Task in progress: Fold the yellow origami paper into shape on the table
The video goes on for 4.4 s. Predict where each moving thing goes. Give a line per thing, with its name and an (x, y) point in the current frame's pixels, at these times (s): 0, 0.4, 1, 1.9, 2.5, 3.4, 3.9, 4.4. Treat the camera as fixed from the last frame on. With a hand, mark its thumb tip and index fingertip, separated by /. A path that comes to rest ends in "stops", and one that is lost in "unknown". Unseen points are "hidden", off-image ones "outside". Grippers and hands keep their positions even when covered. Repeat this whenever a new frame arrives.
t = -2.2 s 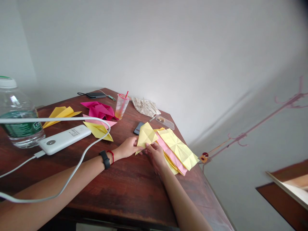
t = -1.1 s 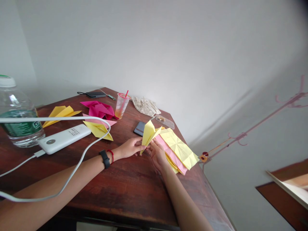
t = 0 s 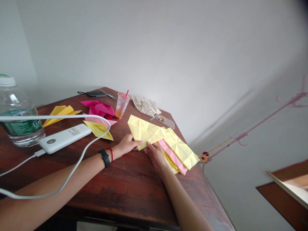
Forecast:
pale yellow folded origami paper: (144, 132) (145, 132) (148, 137) (149, 137) (150, 140) (153, 144) (151, 138) (151, 134)
left hand: (144, 143)/(141, 145) (144, 140)/(142, 143) (147, 148)/(148, 143) (147, 144)/(148, 139) (145, 145)/(142, 149) (143, 156)/(153, 141) (146, 146)/(150, 146) (146, 143)/(144, 155)
right hand: (147, 143)/(146, 143) (146, 143)/(145, 147) (151, 142)/(152, 137) (147, 145)/(150, 137) (145, 146)/(146, 142) (145, 146)/(145, 145) (143, 146)/(144, 149) (151, 140)/(154, 138)

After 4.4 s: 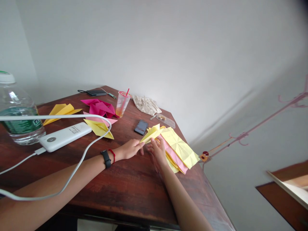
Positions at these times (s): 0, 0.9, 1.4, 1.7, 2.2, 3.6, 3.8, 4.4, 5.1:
pale yellow folded origami paper: (152, 133) (151, 136) (151, 137) (151, 138) (150, 138) (149, 139) (144, 141) (142, 139) (151, 134)
left hand: (147, 142)/(144, 154) (147, 140)/(148, 148) (146, 137)/(145, 146) (146, 138)/(146, 146) (147, 140)/(143, 148) (146, 140)/(147, 146) (145, 138)/(146, 139) (140, 131)/(137, 138) (148, 141)/(144, 149)
right hand: (152, 139)/(154, 138) (152, 140)/(151, 141) (150, 140)/(149, 140) (150, 141)/(149, 140) (149, 141)/(149, 141) (152, 139)/(149, 143) (147, 142)/(146, 149) (141, 147)/(139, 156) (151, 140)/(148, 148)

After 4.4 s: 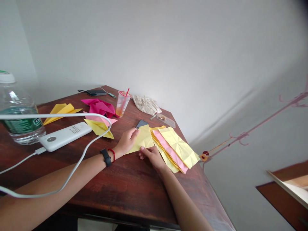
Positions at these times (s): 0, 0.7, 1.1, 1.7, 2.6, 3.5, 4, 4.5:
pale yellow folded origami paper: (142, 139) (151, 133) stops
left hand: (140, 131)/(137, 138) (148, 141)/(144, 149) (147, 140)/(143, 149) (147, 141)/(144, 149) (147, 140)/(143, 148) (149, 147)/(147, 149) (146, 143)/(145, 151) (148, 145)/(146, 150)
right hand: (141, 147)/(139, 155) (151, 139)/(148, 148) (143, 144)/(143, 154) (144, 143)/(143, 153) (147, 147)/(144, 153) (150, 140)/(148, 147) (155, 138)/(153, 145) (151, 139)/(149, 146)

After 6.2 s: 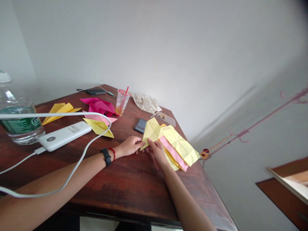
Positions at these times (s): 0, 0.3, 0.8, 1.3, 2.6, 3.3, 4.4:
right hand: (148, 139)/(146, 146) (148, 139)/(146, 146) (147, 139)/(146, 146) (148, 139)/(146, 146) (147, 140)/(144, 146) (158, 135)/(155, 143) (146, 141)/(145, 149)

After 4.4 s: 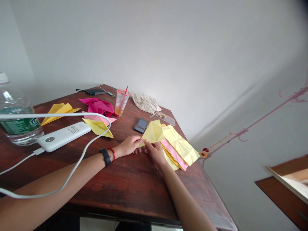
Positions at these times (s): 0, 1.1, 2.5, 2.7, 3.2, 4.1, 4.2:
right hand: (145, 141)/(145, 149) (146, 140)/(145, 148) (146, 140)/(144, 147) (146, 140)/(143, 148) (146, 140)/(144, 148) (150, 137)/(146, 149) (148, 138)/(146, 150)

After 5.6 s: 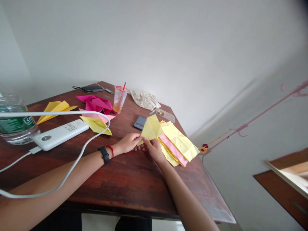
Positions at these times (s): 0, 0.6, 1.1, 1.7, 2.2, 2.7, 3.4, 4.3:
pale yellow folded origami paper: (151, 128) (151, 128) (151, 128) (151, 127) (152, 127) (152, 127) (151, 126) (144, 121)
left hand: (146, 137)/(143, 145) (146, 138)/(143, 145) (145, 138)/(143, 145) (145, 137)/(144, 143) (146, 137)/(144, 144) (143, 132)/(142, 142) (145, 135)/(141, 136) (139, 128)/(135, 127)
right hand: (143, 138)/(141, 146) (143, 137)/(141, 147) (142, 138)/(140, 148) (157, 133)/(151, 143) (149, 135)/(144, 147) (158, 131)/(155, 139) (156, 132)/(152, 131) (151, 136)/(155, 127)

